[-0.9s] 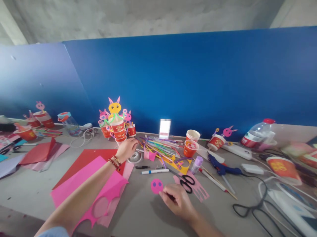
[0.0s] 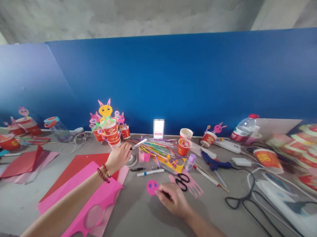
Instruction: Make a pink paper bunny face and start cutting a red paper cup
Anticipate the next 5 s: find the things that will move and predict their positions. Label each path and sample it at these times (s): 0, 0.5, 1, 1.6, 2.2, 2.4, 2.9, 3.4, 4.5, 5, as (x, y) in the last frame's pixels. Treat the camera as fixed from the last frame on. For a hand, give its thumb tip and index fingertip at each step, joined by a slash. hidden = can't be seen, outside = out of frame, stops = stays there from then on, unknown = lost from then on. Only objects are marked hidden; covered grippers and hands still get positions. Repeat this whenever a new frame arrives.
white marker with black tip: (139, 144) (174, 194) (189, 179) (170, 184) (169, 179) (169, 180) (168, 181) (167, 181) (165, 185) (164, 185)
white marker cap: hidden (154, 191) (149, 199) (143, 209) stops
left hand: (131, 151)/(133, 151) (153, 192)/(153, 194) unknown
right hand: (158, 191)/(164, 199) (162, 188)/(160, 194) (183, 173)/(174, 176) (161, 181)/(160, 181) (160, 178)/(160, 180) (160, 177)/(159, 179) (158, 179)/(159, 183) (158, 179)/(159, 183) (157, 184)/(157, 187) (157, 184)/(157, 187)

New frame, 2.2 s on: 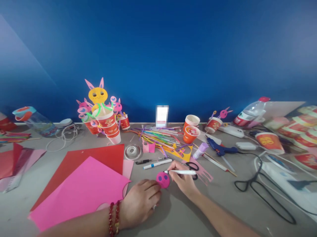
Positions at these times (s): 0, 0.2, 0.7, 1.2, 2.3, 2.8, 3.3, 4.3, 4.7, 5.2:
white marker with black tip: (181, 172) (181, 172) (180, 174) (179, 174) (176, 177) (176, 177) (176, 178) (176, 176) stops
right hand: (171, 170)/(171, 174) (171, 170)/(170, 172) (169, 172)/(171, 176) (168, 172)/(170, 176) (167, 177)/(169, 180) (167, 177)/(169, 180) (167, 177)/(169, 181) (167, 175)/(169, 179) stops

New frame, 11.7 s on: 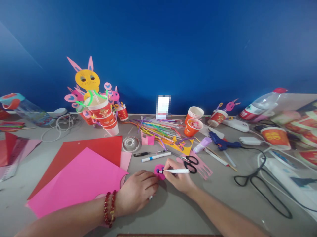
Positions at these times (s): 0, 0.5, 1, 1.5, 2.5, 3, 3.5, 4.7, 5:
white marker with black tip: (176, 171) (176, 171) (180, 168) stops
right hand: (166, 171)/(167, 174) (166, 169)/(168, 174) (169, 167)/(170, 171) (172, 166)/(175, 171) stops

